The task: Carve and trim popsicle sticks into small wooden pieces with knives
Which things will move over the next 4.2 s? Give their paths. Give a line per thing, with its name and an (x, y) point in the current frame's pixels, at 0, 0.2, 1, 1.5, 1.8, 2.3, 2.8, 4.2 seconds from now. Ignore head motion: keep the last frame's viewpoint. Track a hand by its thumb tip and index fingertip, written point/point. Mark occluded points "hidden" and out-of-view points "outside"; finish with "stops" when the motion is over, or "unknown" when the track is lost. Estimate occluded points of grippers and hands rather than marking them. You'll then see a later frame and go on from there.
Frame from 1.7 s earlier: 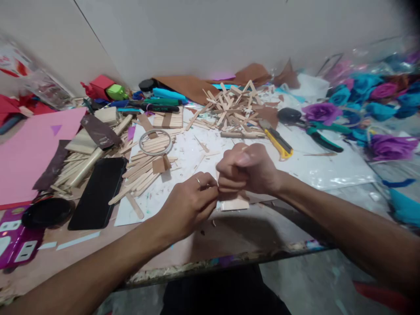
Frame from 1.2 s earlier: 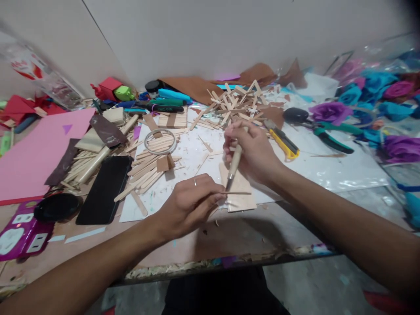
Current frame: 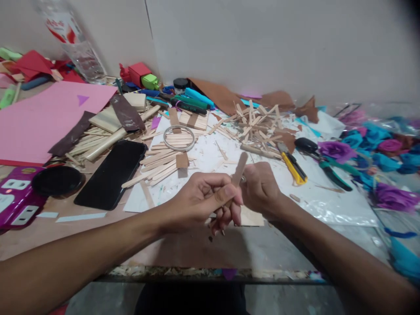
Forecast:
wooden popsicle stick: (238, 173) (243, 172) (239, 168) (243, 173) (245, 180) (234, 163) (220, 159) (218, 159)
wooden-handled carving knife: (244, 179) (250, 177) (244, 181) (250, 182) (254, 182) (244, 173) (234, 166) (225, 171)
left hand: (242, 187)/(241, 205) (243, 187)/(240, 208) (240, 184)/(238, 207) (242, 189)/(239, 212) (243, 192)/(241, 215) (233, 176)/(235, 196) (226, 166)/(226, 182) (220, 165)/(216, 188)
right hand: (246, 168)/(253, 192) (251, 168)/(258, 189) (246, 168)/(252, 199) (251, 170)/(260, 193) (256, 171)/(261, 190) (248, 162)/(257, 190) (247, 172)/(251, 178) (232, 178)/(220, 173)

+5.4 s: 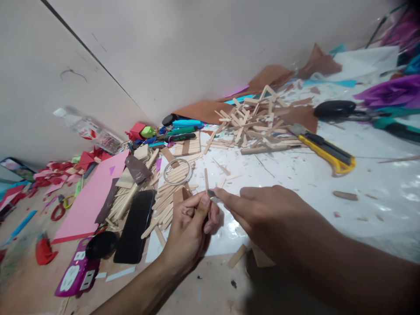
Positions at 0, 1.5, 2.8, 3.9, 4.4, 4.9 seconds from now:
wooden popsicle stick: (207, 186) (211, 184) (213, 183) (223, 196) (221, 204) (220, 202)
wooden-handled carving knife: (217, 196) (226, 193) (227, 184) (238, 187) (249, 193) (255, 193)
left hand: (210, 193)/(216, 220) (214, 192)/(219, 214) (216, 189)/(224, 192) (224, 209)/(228, 209) (227, 210)/(225, 213) (221, 208)/(226, 214)
right hand: (236, 217)/(214, 194) (241, 199)/(224, 192) (236, 191)/(224, 189) (224, 203)/(213, 174) (231, 190)/(219, 188) (236, 192)/(218, 192)

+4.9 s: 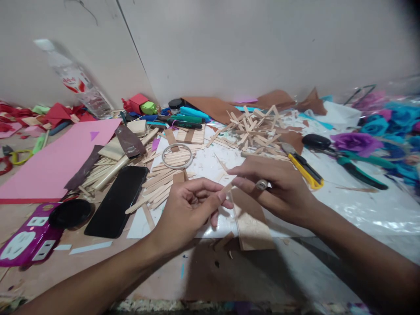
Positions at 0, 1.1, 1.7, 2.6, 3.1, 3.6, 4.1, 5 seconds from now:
wooden popsicle stick: (228, 187) (217, 184) (215, 174) (218, 176) (218, 176) (218, 176) (218, 176) (215, 178)
wooden-handled carving knife: (262, 185) (231, 179) (229, 187) (229, 191) (229, 191) (230, 190) (229, 190) (227, 188)
left hand: (231, 191)/(231, 199) (221, 186)/(218, 184) (218, 181)/(214, 185) (218, 184)/(215, 185) (218, 184)/(215, 186) (218, 184)/(215, 188) (218, 182)/(214, 188) (223, 187)/(219, 187)
right hand: (242, 182)/(230, 178) (237, 181)/(234, 181) (232, 189)/(237, 196) (232, 195)/(239, 203) (230, 196)/(239, 203) (231, 196)/(237, 203) (229, 194)/(235, 201) (229, 193)/(231, 202)

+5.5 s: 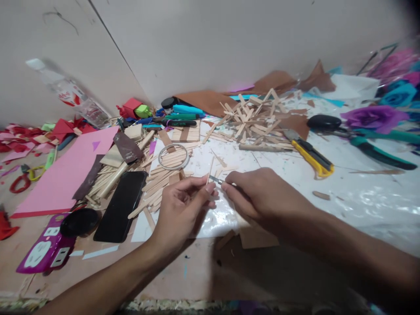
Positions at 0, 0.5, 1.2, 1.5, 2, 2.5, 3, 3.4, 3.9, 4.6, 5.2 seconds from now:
wooden popsicle stick: (209, 173) (218, 176) (217, 175) (216, 176) (216, 175) (216, 174) (219, 175) (220, 192) (229, 190) (227, 193) (231, 188)
wooden-handled carving knife: (224, 183) (232, 184) (228, 184) (225, 188) (225, 188) (226, 185) (228, 179) (242, 168) (251, 177) (243, 181) (249, 174)
left hand: (218, 185)/(215, 182) (223, 190)/(222, 184) (220, 190)/(216, 186) (222, 191)/(216, 190) (222, 189)/(218, 188) (222, 187)/(220, 187) (219, 182)/(216, 187) (224, 190)/(224, 199) (232, 194)/(227, 202) (227, 197)/(231, 208) (231, 193)/(232, 204)
right hand: (226, 188)/(234, 197) (236, 190)/(248, 196) (231, 193)/(244, 200) (247, 200)/(247, 207) (248, 201)/(244, 207) (250, 197)/(245, 204) (236, 187)/(245, 192) (233, 180)/(241, 179) (238, 193)/(240, 202) (234, 200)/(231, 205) (237, 195)/(240, 204)

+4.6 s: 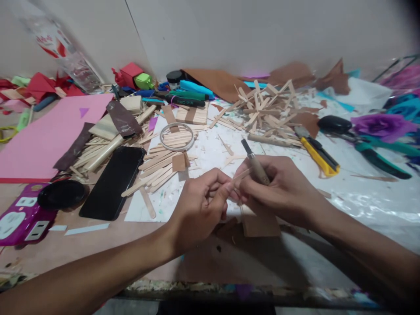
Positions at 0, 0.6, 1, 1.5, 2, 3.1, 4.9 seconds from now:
wooden popsicle stick: (236, 179) (242, 174) (236, 167) (236, 167) (234, 185) (232, 189) (250, 198)
wooden-handled carving knife: (256, 168) (265, 161) (268, 161) (269, 163) (265, 143) (305, 183) (339, 139)
left hand: (236, 183)/(238, 195) (242, 179)/(239, 191) (238, 175)/(233, 187) (240, 177)/(239, 192) (235, 185)/(233, 194) (233, 187)/(231, 198) (235, 202)/(244, 206)
right hand: (243, 187)/(240, 192) (247, 182)/(252, 191) (224, 176)/(244, 179) (228, 176)/(243, 182) (263, 150)/(257, 156) (250, 177)/(273, 193) (278, 134)/(283, 160)

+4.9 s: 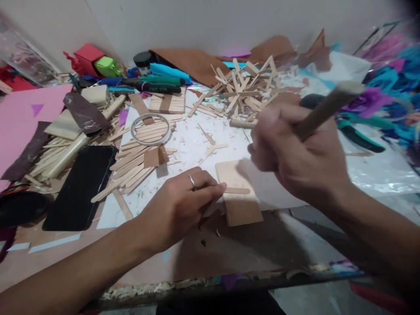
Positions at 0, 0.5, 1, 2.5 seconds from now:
wooden-handled carving knife: (315, 118) (236, 134) stops
yellow and black utility knife: hidden hidden (295, 133) (324, 137)
left hand: (216, 195)/(226, 198) (213, 199)/(225, 202) (215, 200)/(222, 204) (222, 209)/(223, 210)

